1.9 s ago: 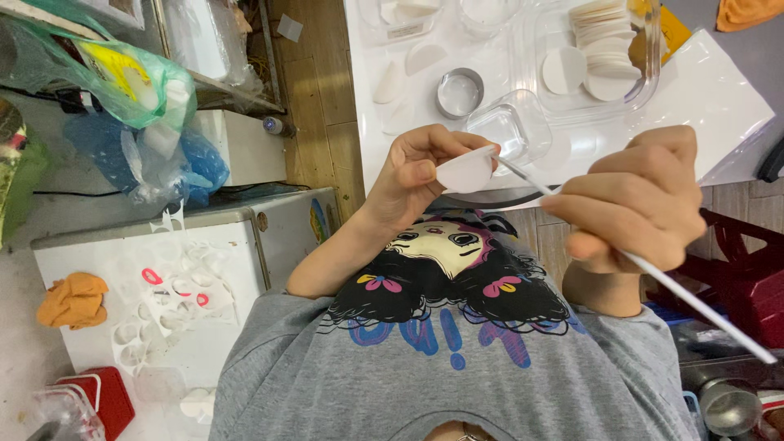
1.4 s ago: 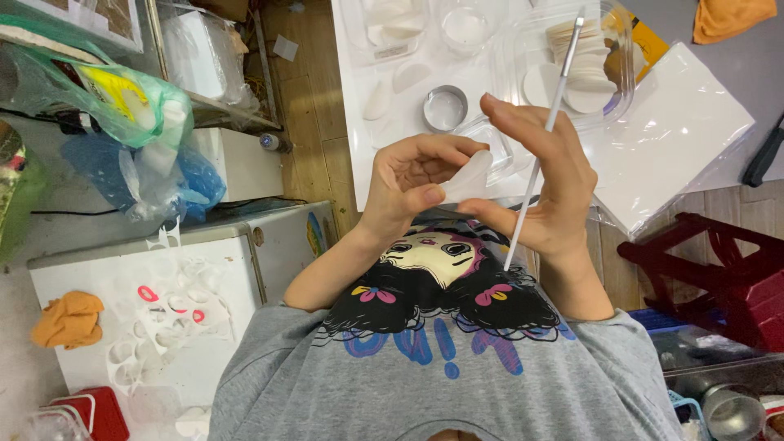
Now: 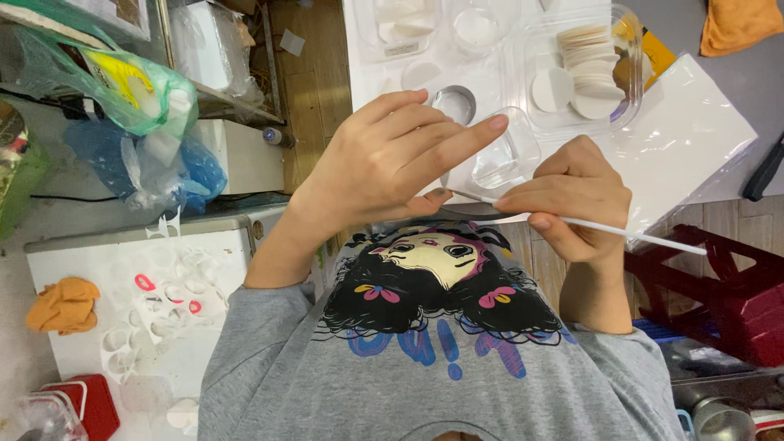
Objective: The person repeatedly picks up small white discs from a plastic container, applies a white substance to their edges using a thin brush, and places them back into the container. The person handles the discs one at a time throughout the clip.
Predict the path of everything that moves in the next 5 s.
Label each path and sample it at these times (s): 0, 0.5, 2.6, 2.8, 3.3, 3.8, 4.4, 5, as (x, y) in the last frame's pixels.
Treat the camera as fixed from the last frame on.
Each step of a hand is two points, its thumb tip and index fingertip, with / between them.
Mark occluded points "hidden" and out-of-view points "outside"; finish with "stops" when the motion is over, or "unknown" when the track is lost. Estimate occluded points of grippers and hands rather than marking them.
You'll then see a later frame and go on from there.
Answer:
thin white brush: (576, 222) (613, 174) (640, 156) (639, 155) (637, 156) (637, 155) (578, 134) (583, 135)
folded white disc: (446, 179) (474, 176) (603, 164) (602, 162) (597, 158) (590, 153) (502, 126) (506, 128)
left hand: (438, 192)/(497, 119) (453, 199)/(491, 142) outside outside outside outside (486, 137)/(476, 138) (486, 141)/(473, 144)
right hand: (525, 208)/(508, 188) (574, 192)/(541, 170) (616, 164)/(620, 164) (614, 165)/(619, 162) (611, 160)/(614, 160) (604, 157)/(611, 158) (515, 136)/(530, 127) (518, 141)/(534, 132)

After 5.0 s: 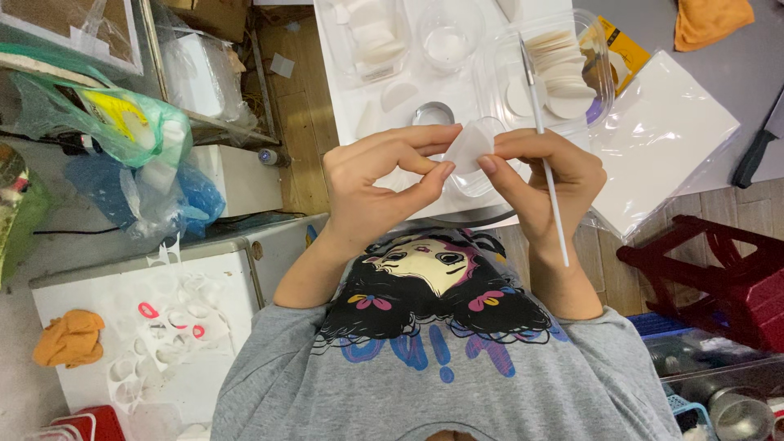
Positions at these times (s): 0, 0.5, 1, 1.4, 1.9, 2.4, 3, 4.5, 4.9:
thin white brush: (544, 149) (540, 147) (528, 160) (518, 160) (545, 139) (609, 179) (594, 181) (594, 94) (586, 87)
folded white disc: (469, 148) (468, 149) (465, 159) (454, 172) (474, 166) (553, 170) (543, 162) stops
left hand: (449, 163)/(437, 167) (451, 165)/(439, 168) (448, 161)/(439, 134) (446, 168)/(420, 127) (452, 167)/(454, 152) (345, 46)/(333, 39) (380, 52)/(373, 33) unknown
right hand: (485, 159)/(499, 149) (481, 157)/(497, 146) (472, 170)/(483, 162) (462, 175)/(474, 162) (485, 150)/(500, 150) (574, 156)/(578, 154) (566, 155)/(573, 153) (553, 103)/(564, 97) (541, 114)/(559, 95)

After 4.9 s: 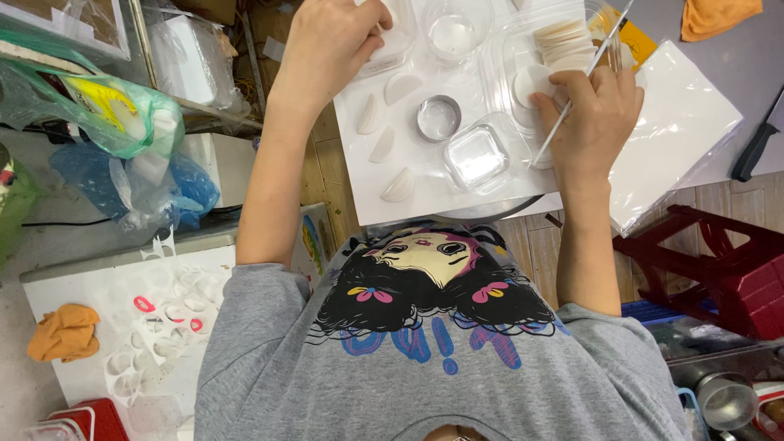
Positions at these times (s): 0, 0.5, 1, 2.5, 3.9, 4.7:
thin white brush: (586, 80) (583, 84) (600, 98) (541, 124) (648, 169) (627, 176)
thin white disc: hidden hidden (542, 92) (481, 119) (619, 145) (594, 150)
left hand: (379, 39)/(377, 27) (374, 40)/(367, 38) (372, 41)/(366, 31) (468, 102)/(445, 100) (527, 96)/(526, 56) (528, 90)/(531, 58)
right hand: (539, 107)/(557, 88) (544, 103)/(557, 95) (555, 96)/(566, 101) (499, 125)/(507, 122) (632, 153)/(630, 143) (610, 155)/(607, 147)

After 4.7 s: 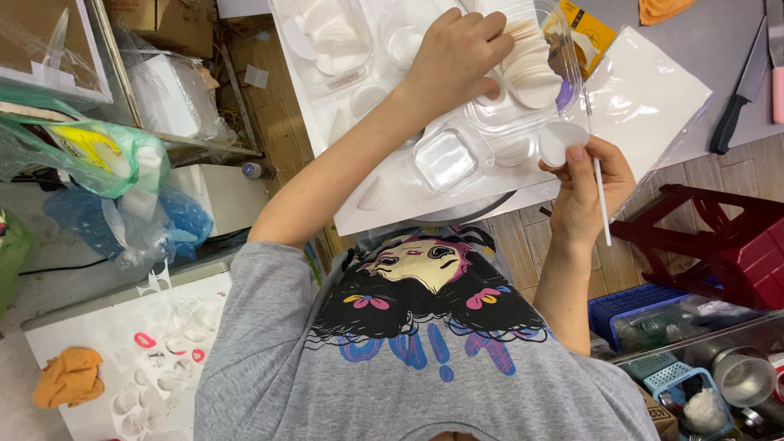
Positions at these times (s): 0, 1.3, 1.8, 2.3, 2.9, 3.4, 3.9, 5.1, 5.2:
thin white brush: (597, 165) (584, 155) (528, 151) (496, 165) (492, 163) (501, 196) (481, 211) (476, 136) (465, 138)
thin white disc: (561, 143) (540, 130) (478, 147) (456, 201) (445, 186) (429, 197) (433, 213) (341, 186) (346, 185)
thin white disc: hidden (497, 93) (472, 140) hidden hidden hidden hidden hidden hidden
left hand: (492, 92)/(489, 61) (493, 75)/(492, 60) (474, 129)/(484, 97) (428, 195)/(443, 179) (437, 234)/(437, 222) (424, 225)/(401, 190) (416, 253)/(417, 202) (308, 200)/(339, 174) (311, 199)/(344, 173)
right hand: (577, 147)/(574, 140) (556, 134)/(556, 126) (502, 159)/(496, 141) (501, 185)/(480, 178) (463, 184)/(469, 169) (457, 201)/(460, 168) (416, 227)/(435, 229) (431, 146)/(444, 142) (437, 149)/(449, 145)

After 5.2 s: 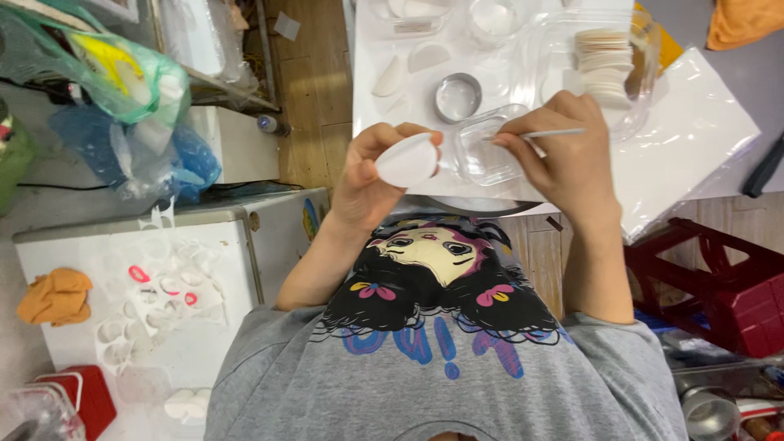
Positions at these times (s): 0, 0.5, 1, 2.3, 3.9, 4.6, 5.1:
thin white brush: (537, 135) (610, 248) (619, 235) (571, 228) (579, 174) (565, 155) (559, 154)
thin white disc: (407, 160) (467, 189) (458, 189) (452, 180) (509, 191) (482, 166) (480, 163)
left hand: (369, 169)/(404, 148) (425, 186)/(474, 172) (421, 184)/(463, 172) (437, 194)/(473, 133) unknown
right hand: (502, 140)/(516, 139) (592, 280)/(572, 229) (576, 247)/(565, 206) (530, 222)/(514, 194) (527, 189)/(539, 184) (499, 173)/(515, 171) (494, 166)/(511, 167)

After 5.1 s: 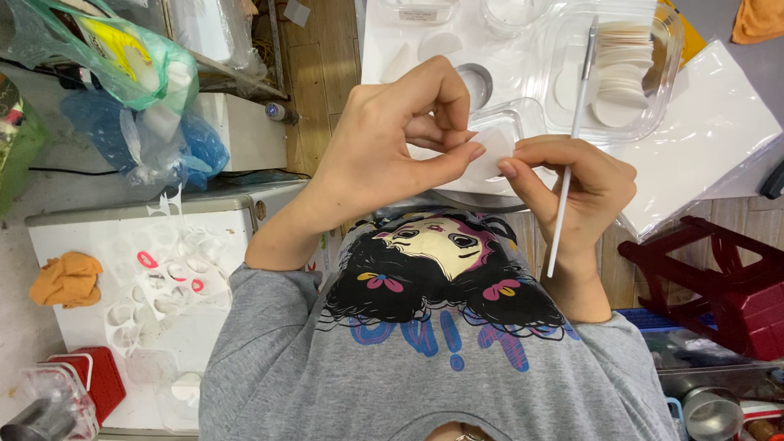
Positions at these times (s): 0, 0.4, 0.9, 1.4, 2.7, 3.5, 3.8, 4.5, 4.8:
thin white brush: (572, 147) (570, 147) (578, 150) (573, 151) (592, 67) (728, 141) (683, 181) (569, 207) (569, 207)
white half-moon folded disc: hidden hidden hidden hidden (412, 102) (583, 237) (557, 213) (520, 207) (524, 210)
white half-moon folded disc: hidden hidden hidden hidden hidden (665, 103) (622, 169) stops
left hand: (479, 145)/(451, 118) (479, 145)/(449, 122) (479, 149)/(463, 118) (486, 158)/(471, 129) (405, 120)/(399, 104) (560, 215)/(564, 210) (534, 208)/(526, 209) (497, 217)/(506, 201) (498, 210)/(496, 208)
right hand: (504, 158)/(521, 159) (502, 157)/(519, 158) (506, 159)/(525, 157) (500, 161)/(519, 157) (544, 72)/(560, 64) (690, 92)/(703, 81) (635, 171)/(644, 170) (537, 206)/(538, 192) (542, 201)/(540, 190)

